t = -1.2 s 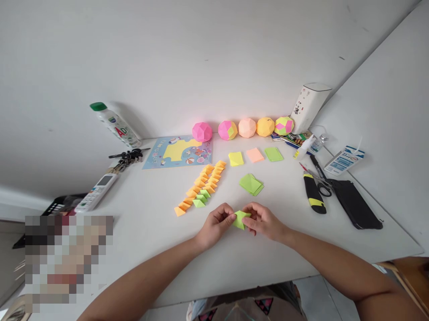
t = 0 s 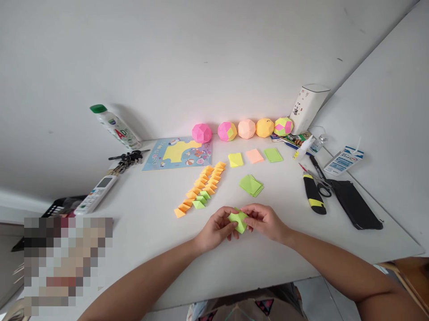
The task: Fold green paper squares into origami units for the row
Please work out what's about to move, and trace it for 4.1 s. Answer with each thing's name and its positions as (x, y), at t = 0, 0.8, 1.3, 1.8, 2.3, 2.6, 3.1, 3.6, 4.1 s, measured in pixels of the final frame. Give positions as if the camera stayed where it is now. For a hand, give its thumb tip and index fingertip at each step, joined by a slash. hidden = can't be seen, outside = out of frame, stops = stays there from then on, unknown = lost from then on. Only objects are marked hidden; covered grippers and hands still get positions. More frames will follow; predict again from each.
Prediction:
left hand: (238, 223)/(237, 215) (240, 226)/(241, 216) (240, 226)/(241, 218) (240, 227)/(241, 217) (241, 228)/(242, 221) (241, 228)/(243, 222) (241, 227)/(243, 224) (240, 221)/(240, 220) (239, 222)/(244, 223)
right hand: (244, 219)/(240, 213) (244, 222)/(240, 219) (244, 223)/(241, 220) (244, 223)/(239, 222) (245, 225)/(241, 225) (244, 225)/(242, 226) (244, 225)/(242, 227) (244, 223)/(239, 221) (243, 222)/(241, 220)

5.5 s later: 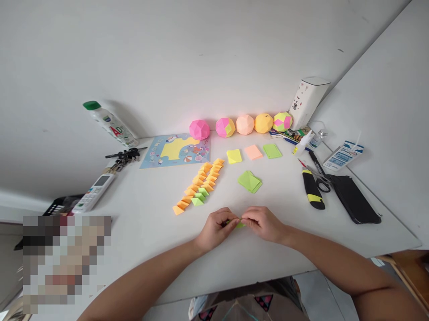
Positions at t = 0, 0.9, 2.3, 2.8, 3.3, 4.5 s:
folded green origami paper: (240, 224) (241, 214) (236, 213) (238, 215) stops
left hand: (239, 219)/(240, 224) (230, 207)/(227, 219) (240, 214)/(234, 226) (240, 218)/(246, 223) (241, 219)/(244, 226) (242, 220)/(245, 227)
right hand: (242, 220)/(245, 228) (248, 213)/(254, 221) (243, 219)/(241, 225) (242, 214)/(244, 218) (240, 216)/(240, 214) (240, 218)/(243, 222)

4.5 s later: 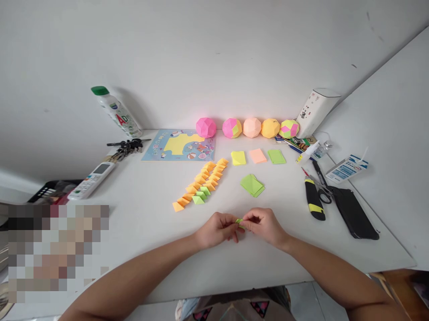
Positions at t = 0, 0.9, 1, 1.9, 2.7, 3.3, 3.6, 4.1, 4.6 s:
left hand: (243, 224)/(244, 231) (240, 222)/(237, 229) (240, 222)/(237, 230) (237, 216)/(237, 228) (236, 218)/(242, 213) (241, 224)/(247, 217) (242, 225)/(249, 217) (241, 229)/(246, 210) (241, 228)/(248, 211)
right hand: (241, 222)/(243, 226) (241, 225)/(245, 227) (242, 225)/(247, 228) (246, 222)/(249, 225) (244, 226)/(239, 229) (242, 220)/(245, 222) (241, 220)/(246, 219) (242, 230)/(244, 214) (245, 228)/(246, 219)

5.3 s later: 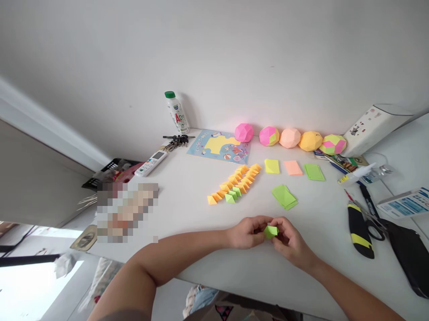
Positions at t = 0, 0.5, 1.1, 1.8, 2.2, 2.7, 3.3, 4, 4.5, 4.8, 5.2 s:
left hand: (270, 240)/(278, 225) (274, 232)/(272, 227) (270, 223)/(264, 226) (270, 229)/(272, 222) (269, 230)/(272, 224) (270, 231)/(274, 223) (269, 231)/(273, 222) (266, 237)/(277, 227) (263, 237)/(280, 228) (262, 235)/(281, 227) (263, 231)/(277, 219)
right hand: (272, 239)/(271, 228) (272, 232)/(275, 229) (271, 237)/(265, 234) (272, 232)/(267, 233) (270, 233)/(269, 236) (271, 232)/(273, 232) (274, 230)/(277, 226) (271, 238)/(271, 221) (271, 238)/(270, 220) (273, 237)/(270, 220) (276, 233)/(271, 218)

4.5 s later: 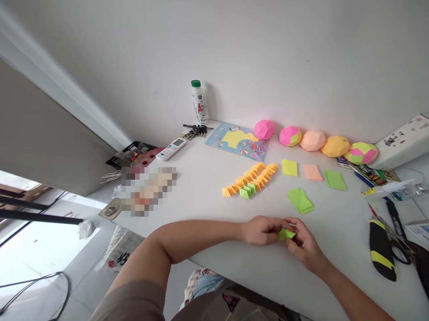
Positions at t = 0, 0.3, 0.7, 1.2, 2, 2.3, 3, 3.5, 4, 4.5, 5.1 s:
folded green origami paper: (286, 235) (285, 234) (283, 229) (284, 229) (282, 225) (283, 223) (286, 214) (243, 199) stops
green paper square: (300, 200) (300, 200) (300, 200) (300, 200) (300, 200) (300, 200) (300, 200) (300, 200) (300, 200) (297, 199) (284, 214)
left hand: (275, 237)/(294, 232) (274, 236)/(295, 232) (276, 232)/(292, 223) (285, 223)/(288, 228) (283, 220)/(281, 222) (281, 218)/(279, 219) (278, 273)/(293, 242) (279, 273)/(294, 242) (279, 273)/(293, 243) (278, 274)/(293, 246) (281, 217)/(289, 218)
right hand: (283, 241)/(283, 223) (284, 239)/(282, 222) (288, 236)/(285, 220) (291, 232)/(285, 231) (288, 230)/(285, 229) (289, 227)/(287, 229) (292, 217)/(290, 218) (249, 201)/(248, 203) (258, 202)/(256, 203) (298, 208)/(294, 205) (297, 221)/(292, 222)

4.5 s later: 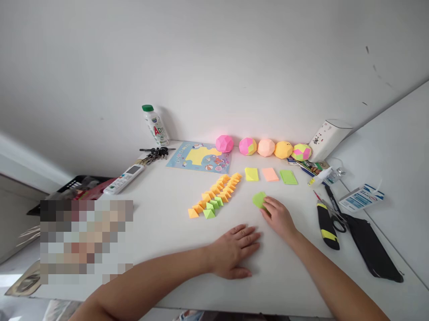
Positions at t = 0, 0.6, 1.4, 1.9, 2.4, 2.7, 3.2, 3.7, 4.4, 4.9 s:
green paper square: (261, 200) (249, 218) (242, 233) (251, 232) (248, 233) (249, 240) (248, 228) (250, 224) (248, 229) (248, 230)
left hand: (251, 279)/(261, 246) (244, 222)/(253, 220) (246, 224)/(258, 233) (244, 222)/(257, 232) (245, 223)/(240, 228) (246, 226)/(243, 231) (249, 230)/(245, 235) (251, 234)/(251, 233) (249, 229)/(248, 235) (251, 233)/(249, 236)
right hand: (262, 208)/(260, 206) (259, 221)/(256, 223) (252, 240)/(247, 240) (258, 226)/(261, 237) (251, 250)/(253, 241) (252, 245)/(249, 243) (252, 237)/(249, 237) (254, 228)/(256, 237) (251, 229)/(253, 230) (251, 229)/(250, 228)

